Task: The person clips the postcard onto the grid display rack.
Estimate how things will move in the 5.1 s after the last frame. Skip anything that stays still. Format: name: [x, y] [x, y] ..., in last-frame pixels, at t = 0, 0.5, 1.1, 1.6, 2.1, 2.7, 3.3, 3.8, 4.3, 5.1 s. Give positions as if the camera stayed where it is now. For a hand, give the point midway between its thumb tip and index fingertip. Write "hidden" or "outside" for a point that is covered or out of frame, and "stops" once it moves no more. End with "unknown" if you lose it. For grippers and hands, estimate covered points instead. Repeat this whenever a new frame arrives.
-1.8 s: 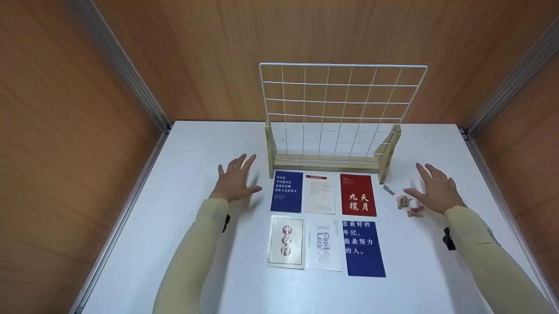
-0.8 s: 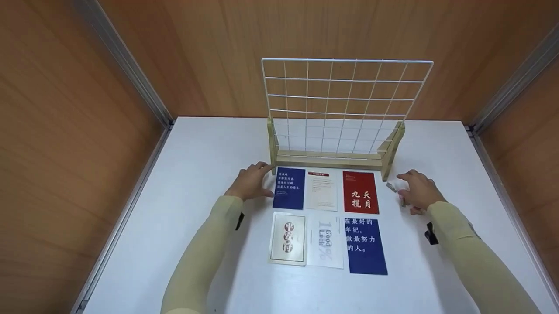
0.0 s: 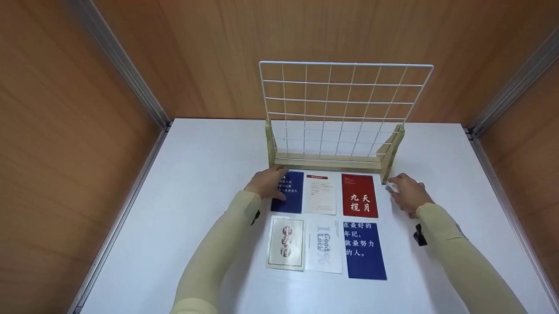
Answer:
blue postcard with small white text: [288, 192] [288, 192] [288, 192] [288, 191] [288, 191] [288, 191] [287, 191] [287, 190] [285, 189] [284, 174]
left hand: [283, 184] [283, 187] [283, 185] [283, 182] [282, 182] [278, 174] [278, 172] [277, 168] [276, 166] [277, 159]

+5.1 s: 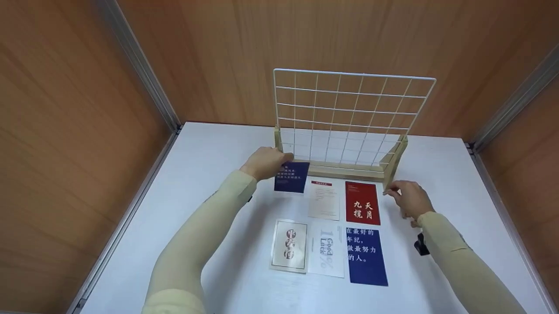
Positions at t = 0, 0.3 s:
blue postcard with small white text: [292, 176] [292, 163]
left hand: [285, 163] [284, 150]

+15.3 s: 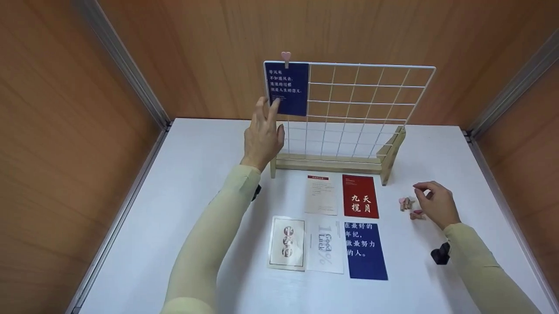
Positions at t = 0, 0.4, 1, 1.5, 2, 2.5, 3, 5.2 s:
left hand: [276, 112] [285, 125] [298, 147] [307, 170] [312, 181] [315, 186] stops
right hand: [410, 190] [408, 195] [398, 202] [397, 207] [397, 204] [397, 204] [396, 205] [394, 194]

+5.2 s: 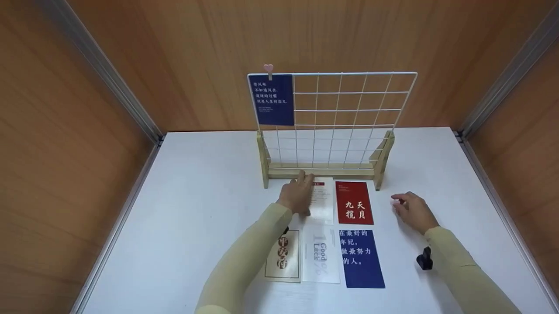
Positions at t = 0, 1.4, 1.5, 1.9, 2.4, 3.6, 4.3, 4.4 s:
cream postcard with red header: [319, 201] [319, 201] [319, 201] [318, 198] [319, 196] [320, 192] [326, 155] [325, 149]
left hand: [307, 194] [308, 183] [308, 183] [308, 181] [308, 179] [311, 179] [315, 143] [314, 136]
right hand: [386, 199] [392, 204] [391, 205] [391, 206] [392, 205] [395, 205] stops

